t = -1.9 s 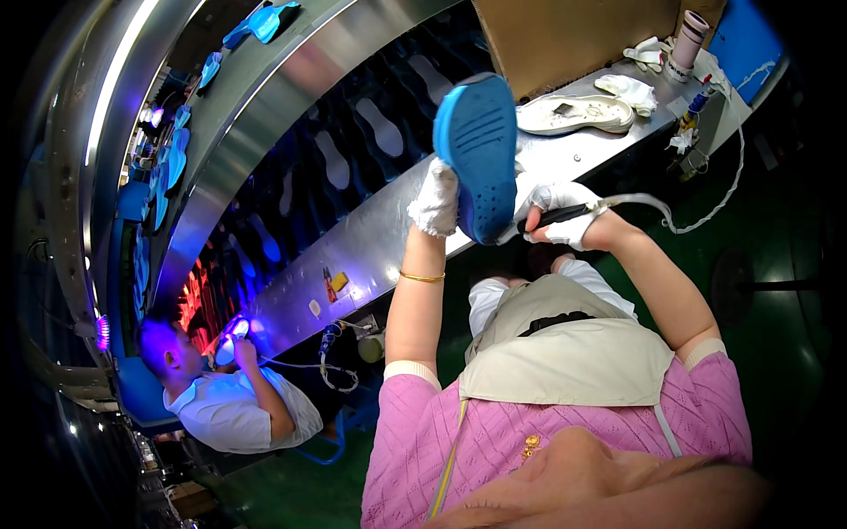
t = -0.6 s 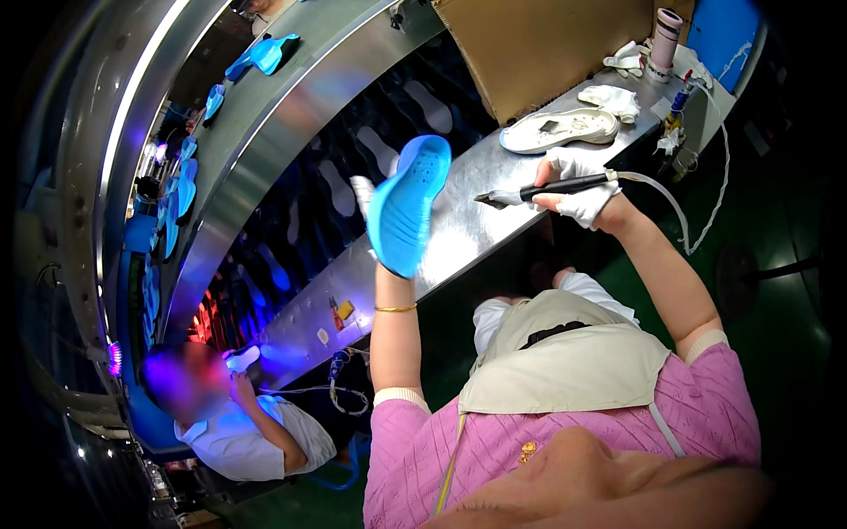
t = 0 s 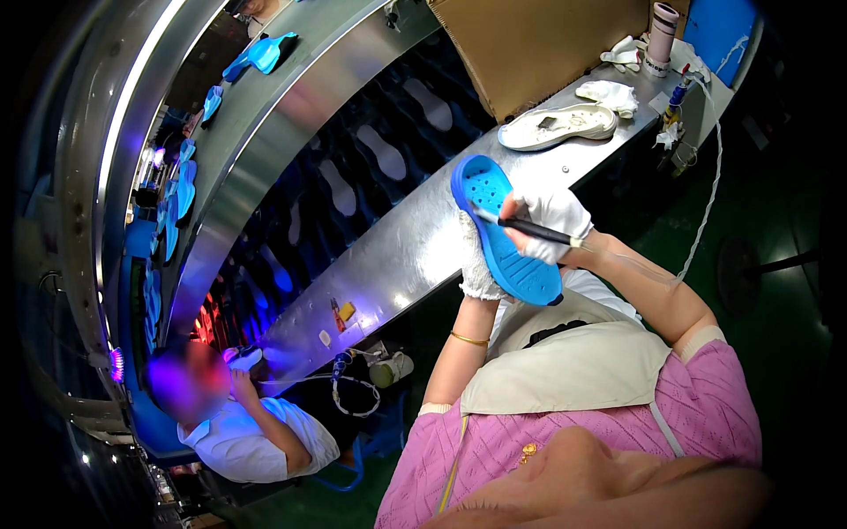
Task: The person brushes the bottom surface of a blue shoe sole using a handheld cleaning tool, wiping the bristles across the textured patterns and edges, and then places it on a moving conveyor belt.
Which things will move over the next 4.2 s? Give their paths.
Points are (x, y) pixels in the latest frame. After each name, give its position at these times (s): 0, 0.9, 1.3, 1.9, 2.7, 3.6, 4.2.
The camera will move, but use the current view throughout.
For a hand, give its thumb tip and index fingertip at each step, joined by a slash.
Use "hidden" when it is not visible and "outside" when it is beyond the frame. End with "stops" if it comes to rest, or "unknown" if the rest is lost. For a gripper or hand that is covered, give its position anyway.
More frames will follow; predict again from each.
black-handled brush with hose: (529, 229) (539, 208) (538, 221) (532, 241) (525, 242) (547, 208) (576, 126)
blue shoe sole: (503, 235) (465, 204) (454, 183) (443, 176) (465, 165) (508, 199) (504, 200)
left hand: (458, 217)/(495, 201) (419, 222)/(461, 187) (414, 221)/(456, 183) (407, 206)/(440, 169) (419, 169)/(468, 156) (477, 175)/(497, 180) (457, 185)/(520, 187)
right hand: (511, 227)/(513, 214) (519, 222)/(519, 211) (516, 239)/(515, 230) (514, 249)/(513, 244) (520, 258)/(516, 252) (542, 229)/(534, 225) (555, 136)/(557, 131)

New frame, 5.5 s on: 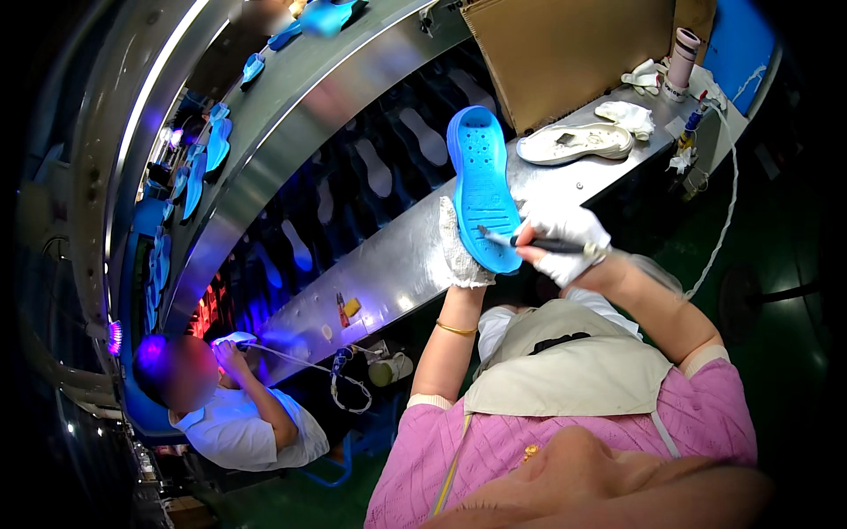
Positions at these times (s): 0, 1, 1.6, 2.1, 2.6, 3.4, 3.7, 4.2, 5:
black-handled brush with hose: (543, 243) (577, 194) (591, 184) (564, 204) (571, 204) (522, 218) (520, 233) (537, 267) (553, 264)
blue shoe sole: (483, 189) (271, 65) (267, 78) stops
blue shoe sole: (218, 143) (218, 143) (214, 135) (220, 149) (355, 231) (504, 267) (519, 266) (508, 280) (492, 238)
left hand: (439, 204)/(483, 185) (240, 92)/(278, 49) (227, 150)/(214, 130) (242, 158)/(229, 156) (230, 191)/(274, 208) (422, 246)/(476, 218) (444, 245)/(491, 216) (419, 245)/(479, 221) (442, 242)/(513, 216)
right hand: (524, 256)/(527, 247) (570, 194)/(572, 192) (574, 192)/(582, 184) (554, 216)/(558, 206) (558, 215)/(564, 203) (513, 234)/(518, 218) (506, 235)/(509, 224) (519, 274)/(520, 259) (536, 274)/(538, 264)

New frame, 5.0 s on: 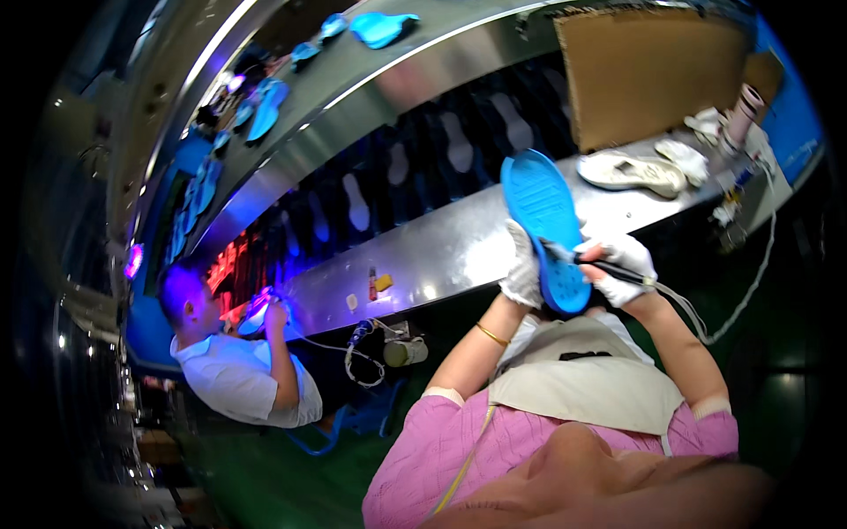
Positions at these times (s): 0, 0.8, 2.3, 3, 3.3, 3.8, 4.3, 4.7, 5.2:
black-handled brush with hose: (602, 266) (585, 247) (608, 216) (587, 246) (583, 257) (597, 240) (602, 234) (585, 270) (578, 261)
blue shoe sole: (548, 231) (501, 177) (527, 168) (559, 245) (556, 233) (541, 216) (549, 216) (546, 215) (539, 184)
left hand: (505, 224)/(571, 216) (440, 214)/(513, 154) (491, 144)/(524, 155) (520, 216)/(559, 214) (515, 204)/(559, 200) (491, 197)/(537, 187) (488, 201)/(542, 185) (510, 203)/(549, 197) (490, 209)/(541, 192)
right hand: (585, 272)/(589, 263) (579, 252)/(579, 245) (594, 234)/(595, 228) (575, 241)/(579, 230) (570, 253)/(571, 238) (577, 249)/(578, 234) (586, 238)/(588, 229) (569, 273)/(574, 265) (565, 262)/(568, 257)

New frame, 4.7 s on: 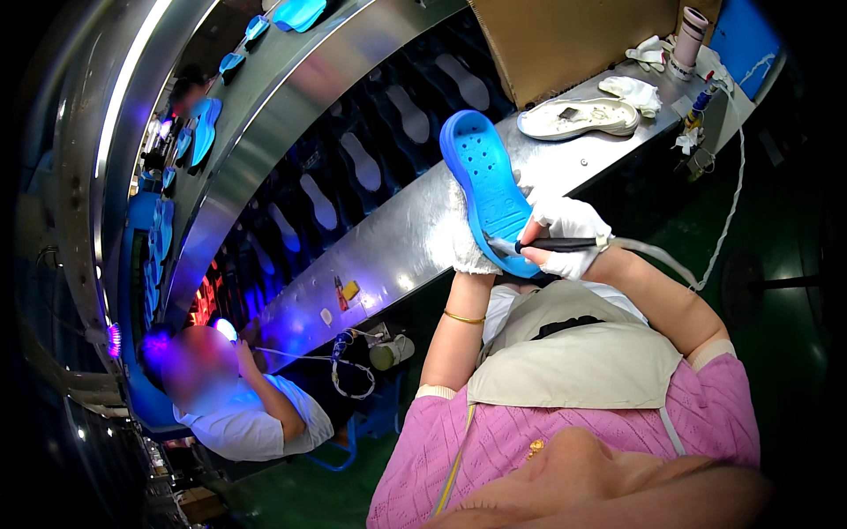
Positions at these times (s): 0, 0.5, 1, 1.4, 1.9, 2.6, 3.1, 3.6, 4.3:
black-handled brush with hose: (548, 245) (538, 237) (541, 227) (542, 236) (553, 240) (557, 205) (563, 198) (598, 119) (563, 150)
blue shoe sole: (492, 194) (476, 164) (466, 155) (463, 148) (467, 145) (521, 171) (527, 181) (525, 186) (510, 183)
left hand: (454, 187)/(495, 170) (434, 200)/(485, 168) (420, 190)/(466, 155) (415, 173)/(469, 146) (417, 163)/(475, 140) (477, 144)/(510, 159) (492, 153)/(519, 168) (474, 179)/(542, 180) (461, 186)/(518, 175)
right hand: (531, 251)/(534, 242) (523, 241)/(526, 235) (528, 238)/(528, 232) (530, 248)/(528, 242) (534, 257)/(537, 245) (550, 236)/(542, 223) (557, 221)/(552, 212) (575, 121)/(576, 119) (556, 176)/(554, 170)

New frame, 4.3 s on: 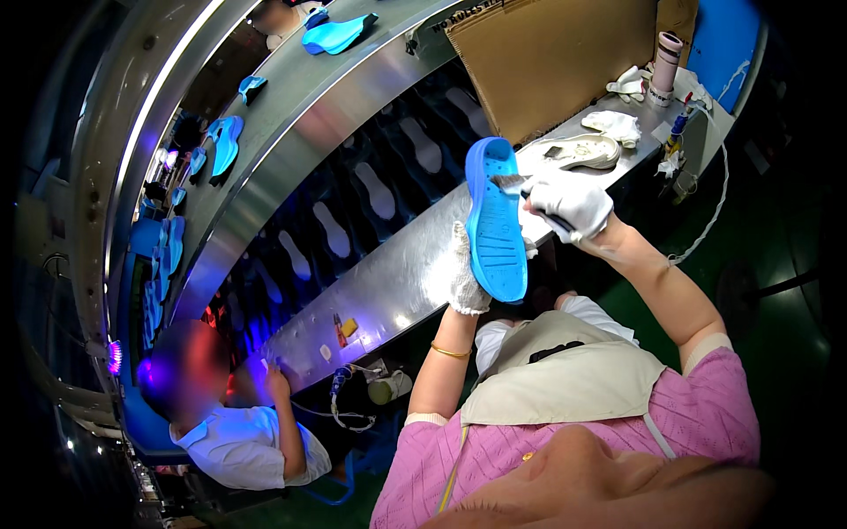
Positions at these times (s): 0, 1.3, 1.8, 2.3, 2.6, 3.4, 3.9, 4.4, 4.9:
black-handled brush with hose: (543, 188) (499, 156) (571, 175) (553, 210) (552, 222) (555, 239) (543, 254) (506, 266) (509, 300)
blue shoe sole: (496, 221) (501, 247) (333, 100) (274, 79) stops
blue shoe sole: (225, 145) (225, 145) (225, 145) (225, 145) (251, 178) (376, 308) (470, 323) (503, 291) (482, 301)
left hand: (452, 225)/(504, 214) (471, 246)/(508, 236) (286, 129)/(353, 83) (260, 107)/(248, 102) (249, 133)/(239, 131) (221, 247)/(254, 257) (410, 283)/(479, 268) (434, 264)/(485, 232) (415, 266)/(470, 244)
right hand: (537, 212)/(535, 207) (514, 158)/(508, 148) (587, 175)/(583, 165) (542, 216)/(542, 212) (534, 232)/(537, 228) (540, 249)/(542, 243) (522, 267)/(527, 257) (496, 272)/(496, 254) (501, 306)/(500, 297)

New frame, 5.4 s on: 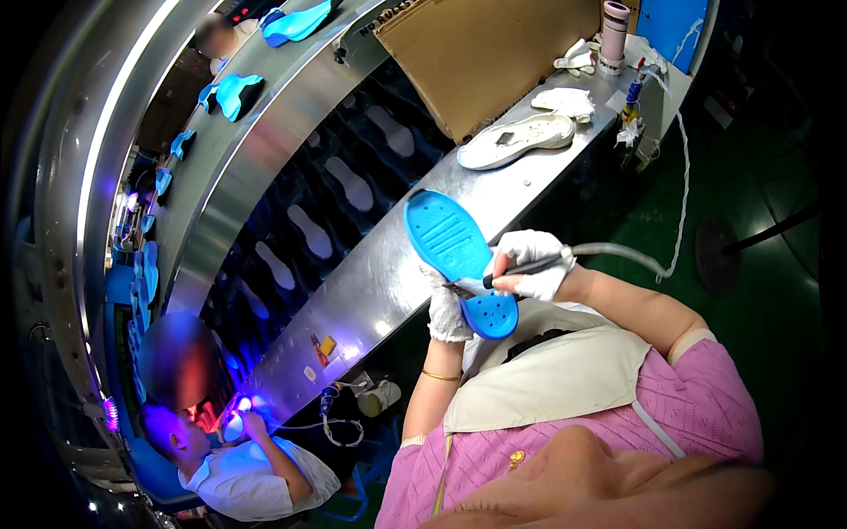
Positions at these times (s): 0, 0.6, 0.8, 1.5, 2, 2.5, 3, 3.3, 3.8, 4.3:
black-handled brush with hose: (516, 271) (492, 268) (492, 243) (490, 248) (495, 245) (501, 204) (499, 205) (501, 238) (485, 293) (484, 280)
blue shoe sole: (459, 262) (392, 235) (383, 236) (435, 207) (431, 218) (350, 198) (465, 261) (464, 259) (431, 252) (419, 220)
left hand: (422, 263)/(458, 243) (362, 265)/(406, 201) (351, 270)/(392, 201) (405, 204)/(449, 187) (416, 186)/(437, 194) (298, 223)/(338, 179) (428, 254)/(462, 226) (414, 252)/(455, 228) (385, 248)/(422, 221) (389, 257)/(422, 219)
right hand: (499, 282)/(502, 275) (480, 280)/(482, 274) (480, 261)/(484, 255) (486, 271)/(482, 260) (491, 267)/(482, 261) (488, 222)/(492, 209) (482, 218)/(486, 204) (481, 254)/(478, 240) (477, 296)/(468, 287) (473, 281)/(475, 276)

